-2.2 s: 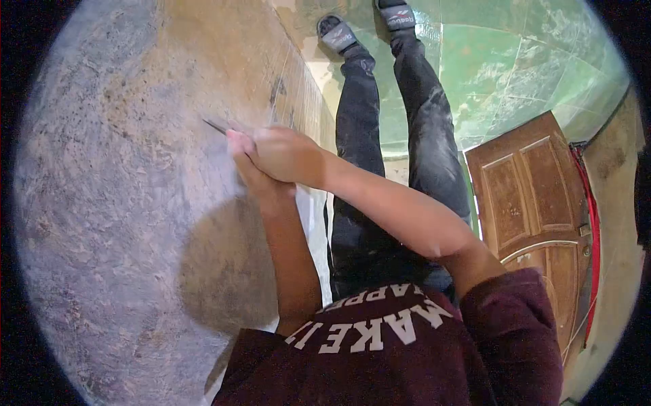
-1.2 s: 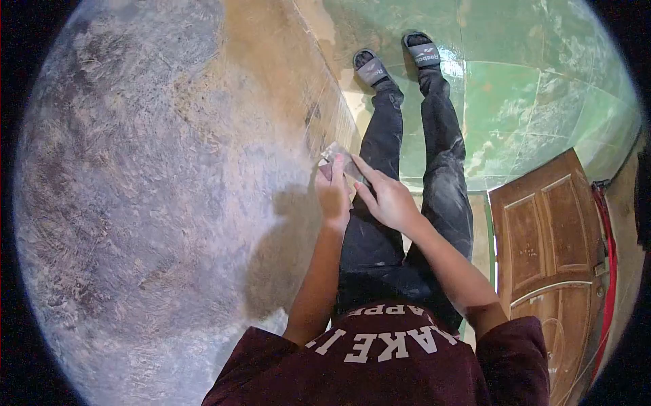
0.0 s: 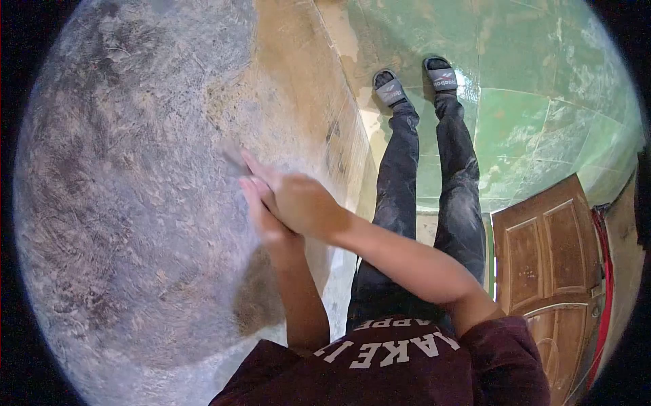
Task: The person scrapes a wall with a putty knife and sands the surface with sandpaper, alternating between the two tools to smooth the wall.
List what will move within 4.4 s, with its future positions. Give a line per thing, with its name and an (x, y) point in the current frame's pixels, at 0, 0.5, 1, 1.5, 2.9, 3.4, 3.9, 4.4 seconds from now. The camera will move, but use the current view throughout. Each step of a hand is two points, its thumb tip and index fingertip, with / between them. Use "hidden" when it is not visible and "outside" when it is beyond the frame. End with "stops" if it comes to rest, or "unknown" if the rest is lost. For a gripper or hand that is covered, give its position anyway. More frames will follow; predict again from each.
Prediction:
putty knife with green and black handle: (240, 167) (234, 167) (234, 164) (221, 122) (381, 152) (416, 158) (410, 151) (399, 182)
folded piece of sandpaper: hidden hidden hidden hidden hidden hidden (439, 195) (468, 170)
left hand: (240, 183)/(261, 161) (234, 178)/(253, 152) (228, 170)/(249, 144) (231, 127)/(251, 114) (363, 143)/(378, 139) (409, 156)/(414, 147) (400, 150)/(406, 143) (409, 184)/(403, 176)
right hand: (260, 184)/(250, 156) (252, 176)/(243, 153) (242, 177)/(246, 155) (246, 159)/(244, 156) (418, 168)/(412, 152) (424, 196)/(427, 184) (438, 216)/(442, 207) (455, 183)/(459, 168)

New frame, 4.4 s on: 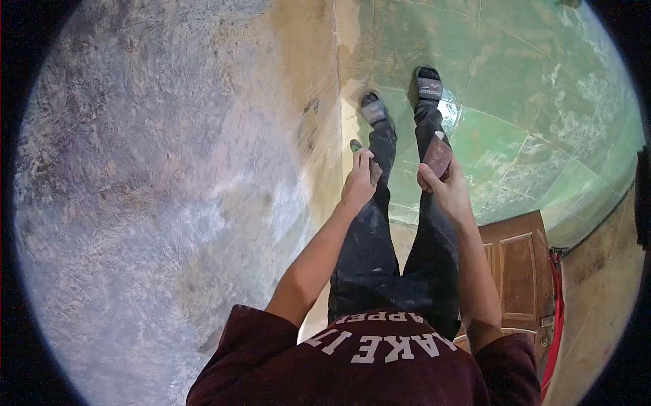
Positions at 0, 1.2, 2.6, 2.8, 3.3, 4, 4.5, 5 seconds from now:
putty knife with green and black handle: (366, 160) (354, 165) (354, 158) (354, 153) stops
folded piece of sandpaper: (437, 156) (292, 114) (289, 103) (280, 122) (293, 92) (279, 119) (294, 93) (289, 101)
left hand: (376, 164)/(372, 155) (354, 162)/(348, 154) (367, 166)/(362, 156) (368, 161)/(363, 151) (371, 162)/(365, 151) (369, 170)/(367, 149) stops
right hand: (423, 165)/(428, 155) (289, 132)/(279, 115) (266, 123)/(275, 104) (267, 132)/(270, 114) (275, 110)/(279, 95) (263, 138)/(269, 115) (273, 109)/(283, 89) (271, 112)/(278, 96)

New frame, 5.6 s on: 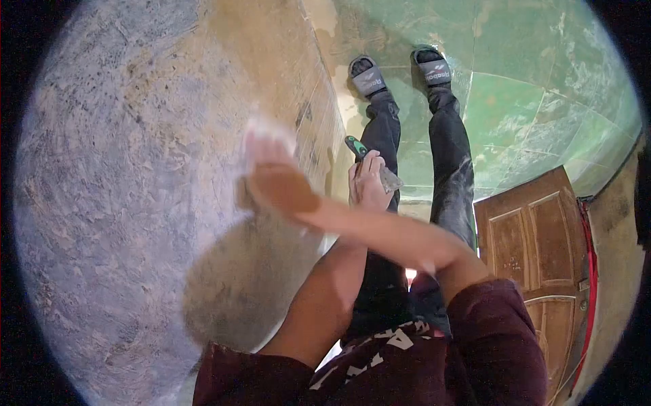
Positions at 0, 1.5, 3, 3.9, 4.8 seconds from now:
folded piece of sandpaper: (270, 140) (255, 181) (267, 108) (261, 142) (260, 157)
right hand: (253, 167)/(254, 140) (250, 207)/(244, 178) (267, 126)/(266, 103) (263, 167)/(255, 136) (268, 168)/(266, 135)

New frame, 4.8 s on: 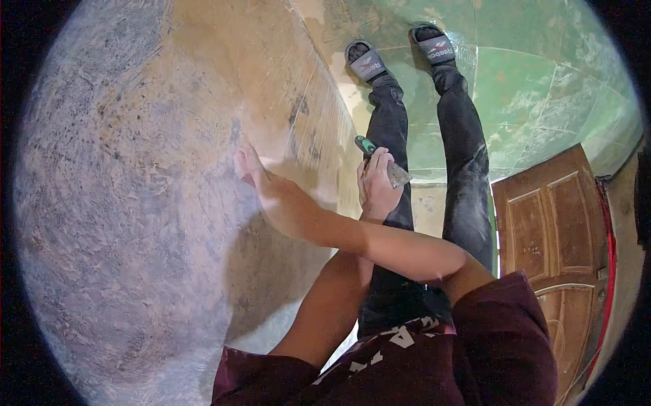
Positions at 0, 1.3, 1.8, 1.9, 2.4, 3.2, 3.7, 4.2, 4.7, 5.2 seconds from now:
folded piece of sandpaper: (247, 166) (266, 146) (267, 159) (265, 142) (279, 164) (250, 118) (264, 152) (263, 152) (265, 158) (268, 139)
right hand: (256, 176)/(250, 142) (267, 170)/(258, 127) (257, 175)/(249, 141) (262, 162)/(256, 124) (280, 183)/(263, 150) (263, 137)/(235, 117) (262, 167)/(250, 131) (266, 176)/(250, 136) (252, 186)/(248, 144) (254, 194)/(249, 143)

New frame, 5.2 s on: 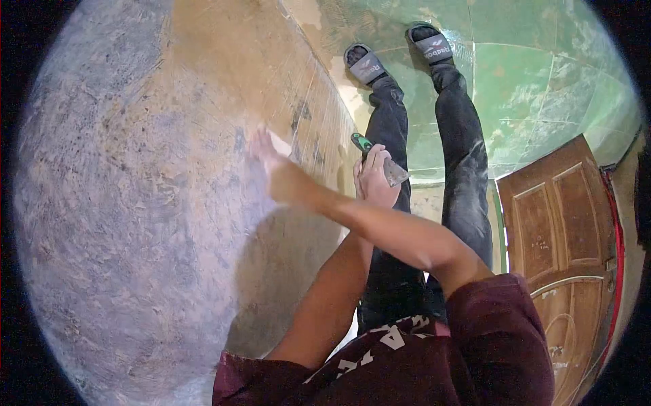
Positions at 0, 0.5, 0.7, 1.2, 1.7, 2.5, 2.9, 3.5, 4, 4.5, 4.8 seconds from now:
folded piece of sandpaper: (271, 146) (257, 175) (260, 159) (261, 137) (261, 160) (263, 153) (268, 115) (266, 143) (237, 200) (254, 129) (254, 131)
right hand: (259, 200)/(252, 151) (252, 191)/(242, 165) (238, 202)/(238, 156) (242, 204)/(240, 146) (244, 196)/(246, 133) (255, 172)/(249, 138) (261, 160)/(256, 123) (264, 188)/(255, 166) (237, 222)/(228, 186) (238, 173)/(232, 139) (247, 194)/(233, 158)

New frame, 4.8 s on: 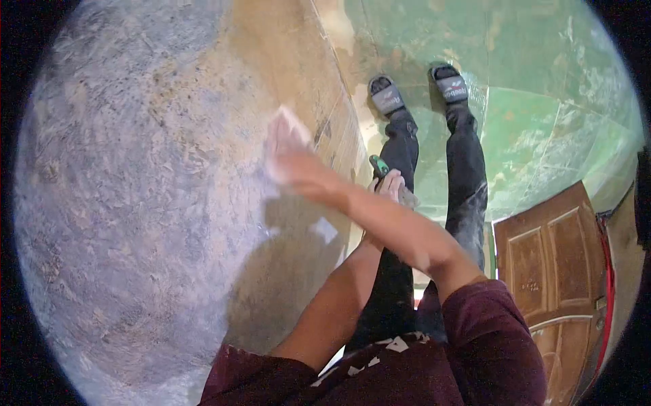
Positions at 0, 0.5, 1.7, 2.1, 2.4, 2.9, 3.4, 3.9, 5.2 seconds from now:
folded piece of sandpaper: (288, 131) (275, 184) (271, 191) (273, 189) (259, 190) (279, 153) (289, 129) (267, 163) (270, 150)
right hand: (269, 189)/(261, 152) (275, 207)/(266, 171) (271, 217)/(258, 175) (271, 214)/(262, 178) (266, 206)/(253, 177) (269, 198)/(261, 179) (268, 206)/(258, 195) (259, 192)/(255, 172) (260, 193)/(250, 163)

